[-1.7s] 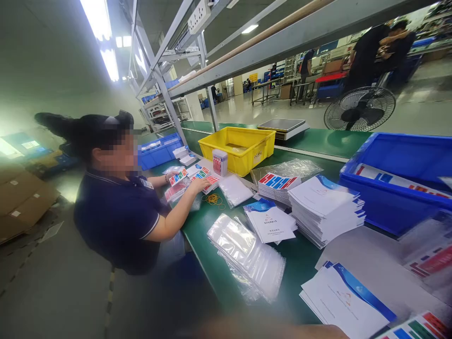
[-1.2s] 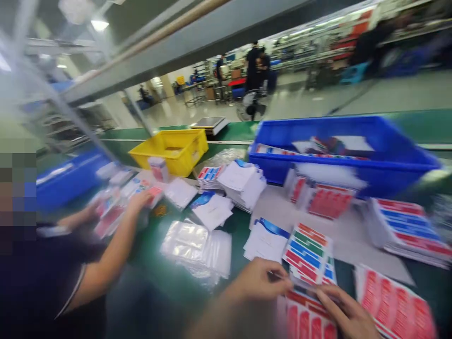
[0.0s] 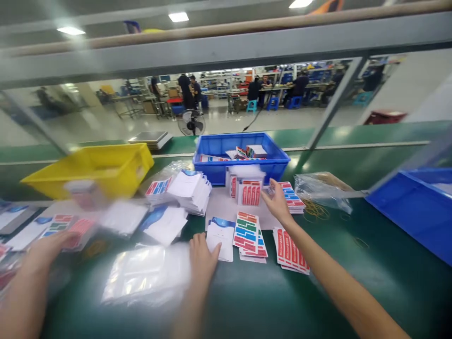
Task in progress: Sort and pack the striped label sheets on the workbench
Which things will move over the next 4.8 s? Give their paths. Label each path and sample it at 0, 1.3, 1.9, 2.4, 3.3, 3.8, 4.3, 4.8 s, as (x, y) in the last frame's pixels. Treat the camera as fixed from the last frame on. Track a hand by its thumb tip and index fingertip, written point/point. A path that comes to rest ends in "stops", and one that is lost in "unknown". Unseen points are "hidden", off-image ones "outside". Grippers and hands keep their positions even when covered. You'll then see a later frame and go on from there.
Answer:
white card with blue header: (220, 238) (217, 235) (219, 236) (218, 235) (222, 268) (217, 257) (249, 296) (256, 290)
multicolor striped label sheet: (246, 231) (232, 235) (230, 236) (229, 235) (217, 253) (233, 265) (246, 254) hidden
red striped label sheet: (291, 250) (291, 250) (291, 250) (291, 250) (291, 250) (289, 246) (251, 280) (256, 291)
left hand: (214, 242)/(206, 236) (214, 241)/(213, 236) (221, 243)/(225, 239) (201, 234)/(196, 226) (221, 255)/(217, 252) (238, 262)/(234, 259) (254, 275)/(250, 271) (251, 300)/(252, 296)
right hand: (255, 189)/(260, 179) (237, 215)/(237, 217) (239, 226)/(235, 224) (237, 224)/(234, 220) (287, 261)/(290, 245) (295, 230)/(299, 235) (257, 258)/(260, 263) (250, 290)/(245, 280)

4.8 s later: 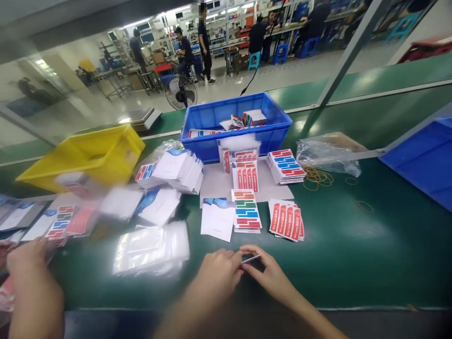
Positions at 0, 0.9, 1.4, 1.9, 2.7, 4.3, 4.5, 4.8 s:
white card with blue header: (249, 261) (235, 266) (236, 266) (236, 266) hidden hidden hidden hidden
red striped label sheet: (249, 262) (235, 266) (236, 267) (236, 267) (243, 262) (230, 267) (221, 259) (227, 255)
clear plastic bag: (151, 248) (151, 248) (151, 248) (145, 246) (141, 250) (212, 240) (233, 250) (227, 242)
left hand: (243, 271)/(244, 267) (137, 241)/(143, 238) (134, 247)/(136, 237) (128, 228)/(124, 233) (113, 247)/(107, 249) (211, 254)/(208, 265) (239, 273)/(235, 285) (240, 268)/(243, 278)
right hand: (243, 262)/(239, 252) (242, 265)/(238, 270) (242, 265)/(238, 270) (242, 264)/(239, 269) (250, 262)/(246, 258) (242, 262)/(238, 257) (237, 267)/(236, 272) (238, 262)/(241, 277)

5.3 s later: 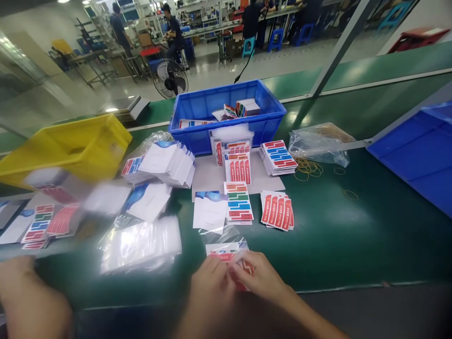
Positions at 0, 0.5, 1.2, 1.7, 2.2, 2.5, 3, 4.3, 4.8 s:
red striped label sheet: (227, 261) (235, 273) (268, 250) (233, 259) (253, 251) (258, 255) (255, 274) (214, 270) (227, 266)
clear plastic bag: (222, 245) (204, 255) (205, 267) (185, 262) (165, 257) (199, 243) (205, 252) (214, 269) (226, 264)
left hand: (226, 269)/(227, 282) (202, 262)/(203, 275) (200, 254)/(198, 264) unknown
right hand: (234, 265)/(233, 275) (245, 261)/(246, 275) (280, 249)/(269, 244) (244, 244)/(243, 252) (261, 255)/(258, 236) (266, 260)/(264, 253) (261, 270)/(256, 265) (263, 260)/(252, 254) (237, 316)/(223, 289)

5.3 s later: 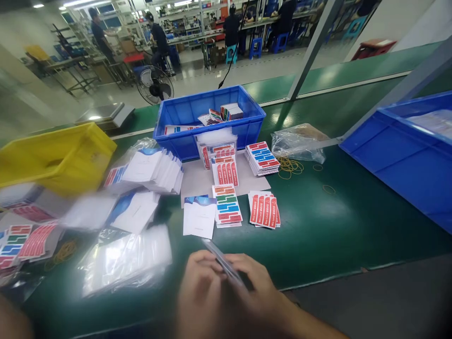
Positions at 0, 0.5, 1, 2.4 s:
red striped label sheet: (224, 263) (234, 259) (234, 268) (216, 161)
clear plastic bag: (224, 263) (234, 259) (234, 268) (215, 157)
right hand: (232, 284)/(227, 269) (253, 262)/(248, 267) (244, 265)/(240, 273) (230, 180)/(226, 174)

